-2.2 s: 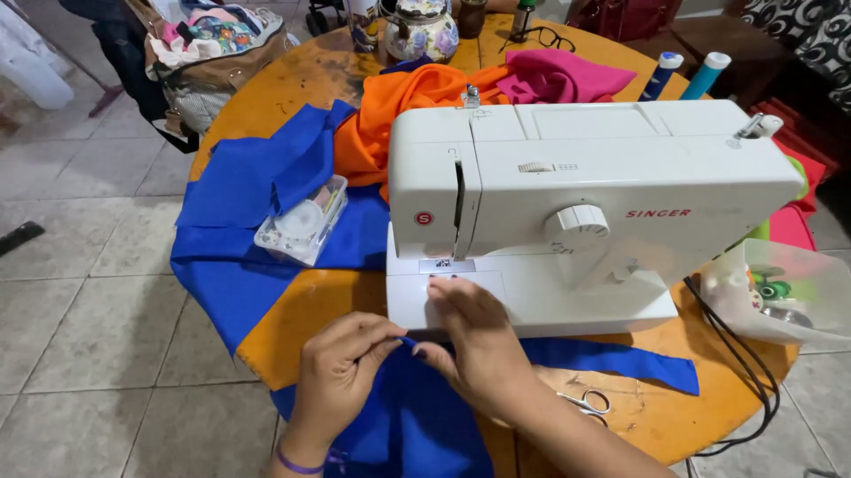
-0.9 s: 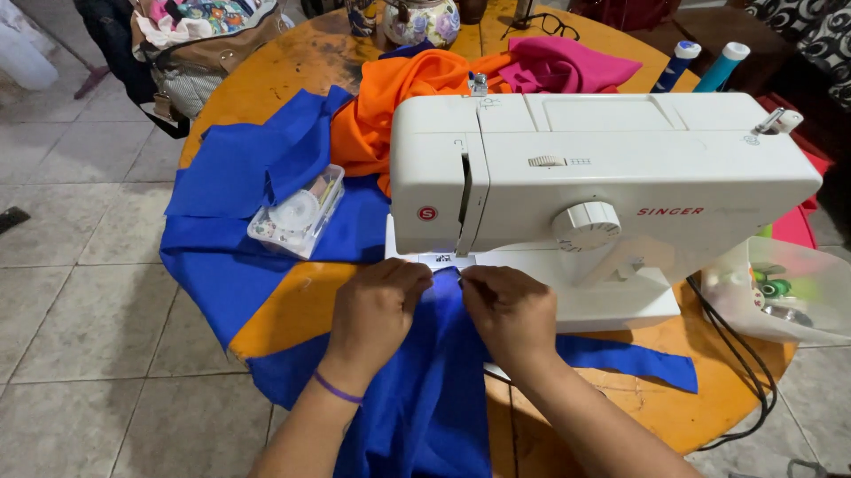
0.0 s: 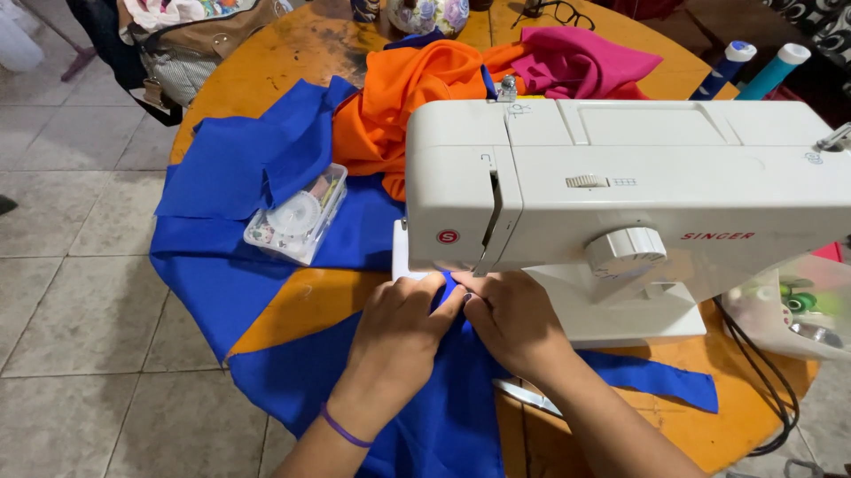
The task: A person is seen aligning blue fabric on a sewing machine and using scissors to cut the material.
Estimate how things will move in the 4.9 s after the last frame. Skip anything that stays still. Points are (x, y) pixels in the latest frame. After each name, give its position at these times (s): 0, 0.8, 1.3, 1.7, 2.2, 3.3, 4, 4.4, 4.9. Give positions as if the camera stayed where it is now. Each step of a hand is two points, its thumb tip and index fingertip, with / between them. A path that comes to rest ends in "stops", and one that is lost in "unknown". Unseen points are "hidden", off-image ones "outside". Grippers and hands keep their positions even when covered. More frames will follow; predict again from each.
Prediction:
left hand: (443, 316)/(461, 291) (409, 315)/(462, 285) (413, 316)/(460, 287) (418, 311)/(456, 290) (421, 311)/(464, 292) (419, 310)/(462, 287) (406, 308)/(458, 283) (414, 299)/(459, 283) (408, 317)/(449, 304)
right hand: (477, 299)/(440, 265) (500, 253)/(516, 285) (496, 253)/(513, 272) (494, 256)/(510, 266) (498, 268)/(514, 269) (473, 286)/(464, 284) (489, 261)/(498, 280) (490, 255)/(491, 271) (466, 367)/(487, 388)

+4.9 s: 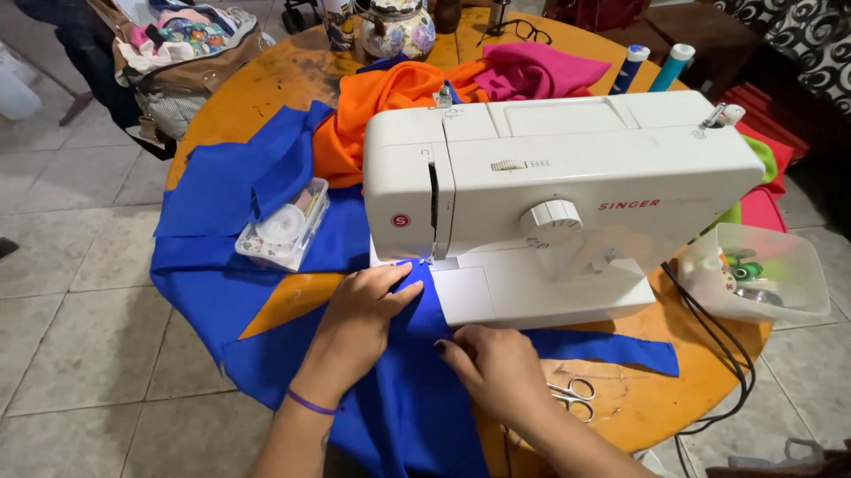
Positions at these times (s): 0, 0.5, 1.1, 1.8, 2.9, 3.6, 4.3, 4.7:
left hand: (386, 304)/(420, 287) (413, 315)/(424, 302) (436, 289)/(420, 273) (437, 290)/(416, 257) (437, 291)/(424, 266) (436, 291)/(422, 266) (421, 292)/(420, 269) (422, 291)/(419, 273)
right hand: (442, 345)/(462, 365) (439, 346)/(443, 356) (437, 348)/(445, 360) (518, 222)/(580, 208) (442, 367)/(452, 370) (438, 370)/(453, 382) stops

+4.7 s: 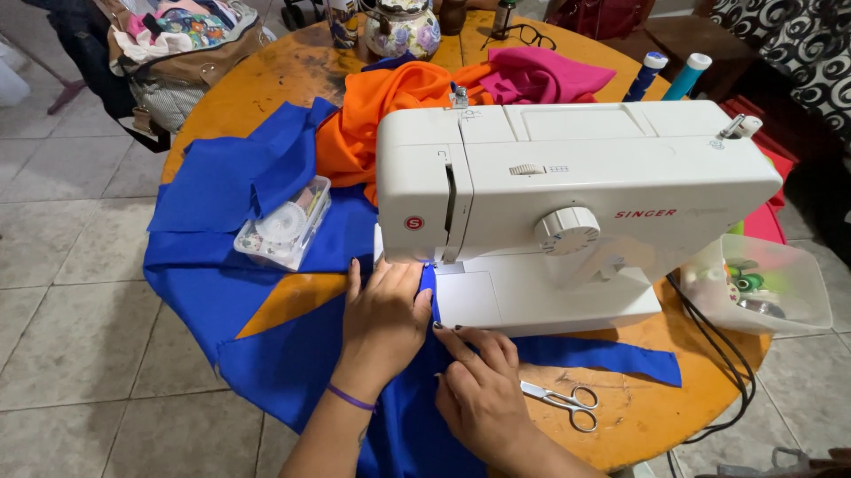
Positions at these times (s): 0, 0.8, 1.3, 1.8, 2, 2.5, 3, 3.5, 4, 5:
left hand: (427, 295)/(424, 276) (428, 294)/(422, 268) (418, 312)/(431, 278) (416, 313)/(432, 279) (419, 310)/(431, 277) (414, 319)/(429, 274) (456, 298)/(425, 273) (431, 295)/(430, 277) stops
right hand: (442, 370)/(456, 385) (449, 370)/(461, 381) (451, 381)/(456, 385) (451, 381)/(461, 380) (451, 377)/(463, 380) (443, 335)/(434, 287) (471, 239)/(468, 232) (458, 284)/(453, 284) (449, 291)/(439, 285) (444, 294)/(447, 291)

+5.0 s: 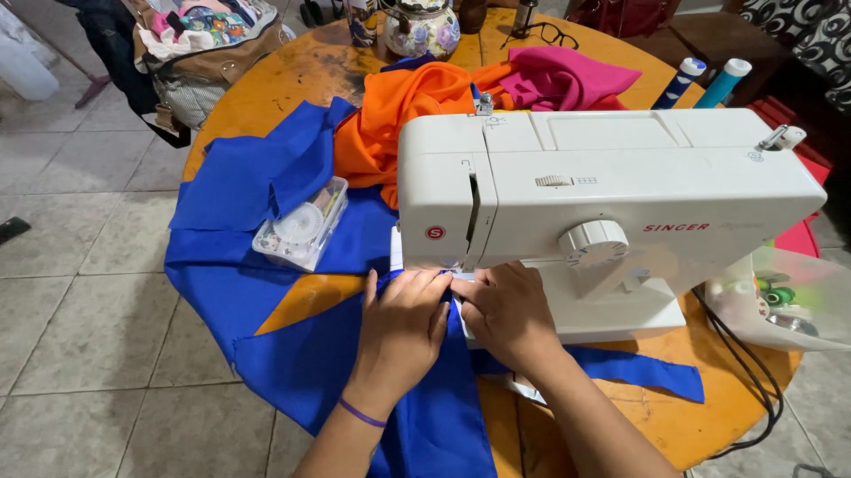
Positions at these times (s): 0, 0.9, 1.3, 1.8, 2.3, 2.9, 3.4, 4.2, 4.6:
large blue fabric piece: (415, 401) (415, 401) (418, 401) (413, 402) (413, 401) (410, 400) (409, 398) (406, 389) (404, 386)
left hand: (448, 304)/(451, 278) (449, 302)/(453, 277) (448, 305)/(452, 281) (443, 307)/(444, 281) (445, 307)/(438, 279) (445, 306)/(437, 279) (446, 302)/(434, 278) (444, 294)/(431, 274) (440, 287)/(428, 296)
right hand: (461, 302)/(464, 298) (476, 255)/(488, 275) (459, 358)/(488, 385) (462, 358)/(467, 368) (463, 353)/(462, 355) (465, 350)/(461, 354) (468, 345)/(464, 352) (462, 341)/(467, 349) (464, 338)/(468, 351)

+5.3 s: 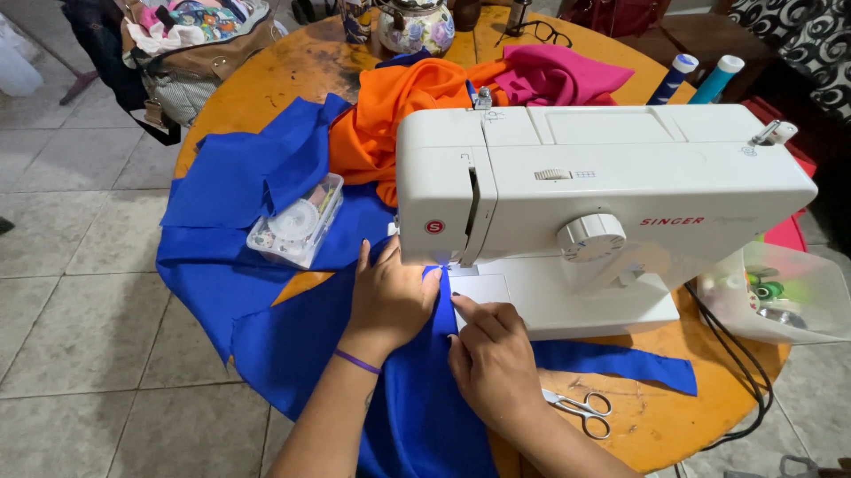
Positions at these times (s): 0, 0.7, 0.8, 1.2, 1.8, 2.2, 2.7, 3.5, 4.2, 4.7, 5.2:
large blue fabric piece: (396, 374) (396, 375) (396, 375) (395, 371) (392, 366) (390, 361) (390, 368) (387, 361) (386, 361) (385, 358) (382, 354)
left hand: (433, 271)/(437, 265) (434, 288)/(428, 289) (434, 287)/(426, 292) (436, 285)/(440, 265) (430, 276)/(433, 274) (420, 271)/(417, 272) (431, 287)/(435, 271) (430, 279)/(432, 274) (440, 278)/(440, 258) (426, 274)/(424, 273) (419, 269)/(431, 236)

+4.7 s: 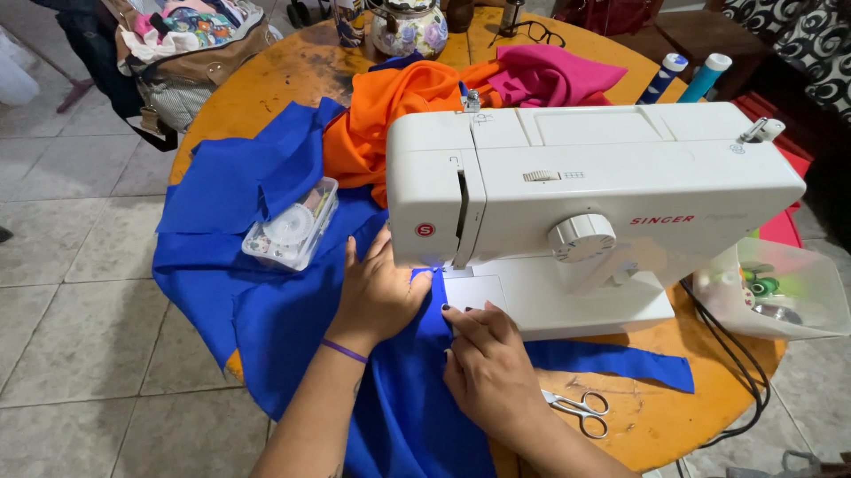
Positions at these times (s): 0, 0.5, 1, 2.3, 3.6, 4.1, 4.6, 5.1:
left hand: (421, 277)/(419, 275) (413, 271)/(425, 239) (424, 282)/(435, 266) (410, 275)/(427, 241) (415, 270)/(421, 261) (425, 276)/(415, 294) (413, 272)/(411, 276) (420, 264)/(423, 257)

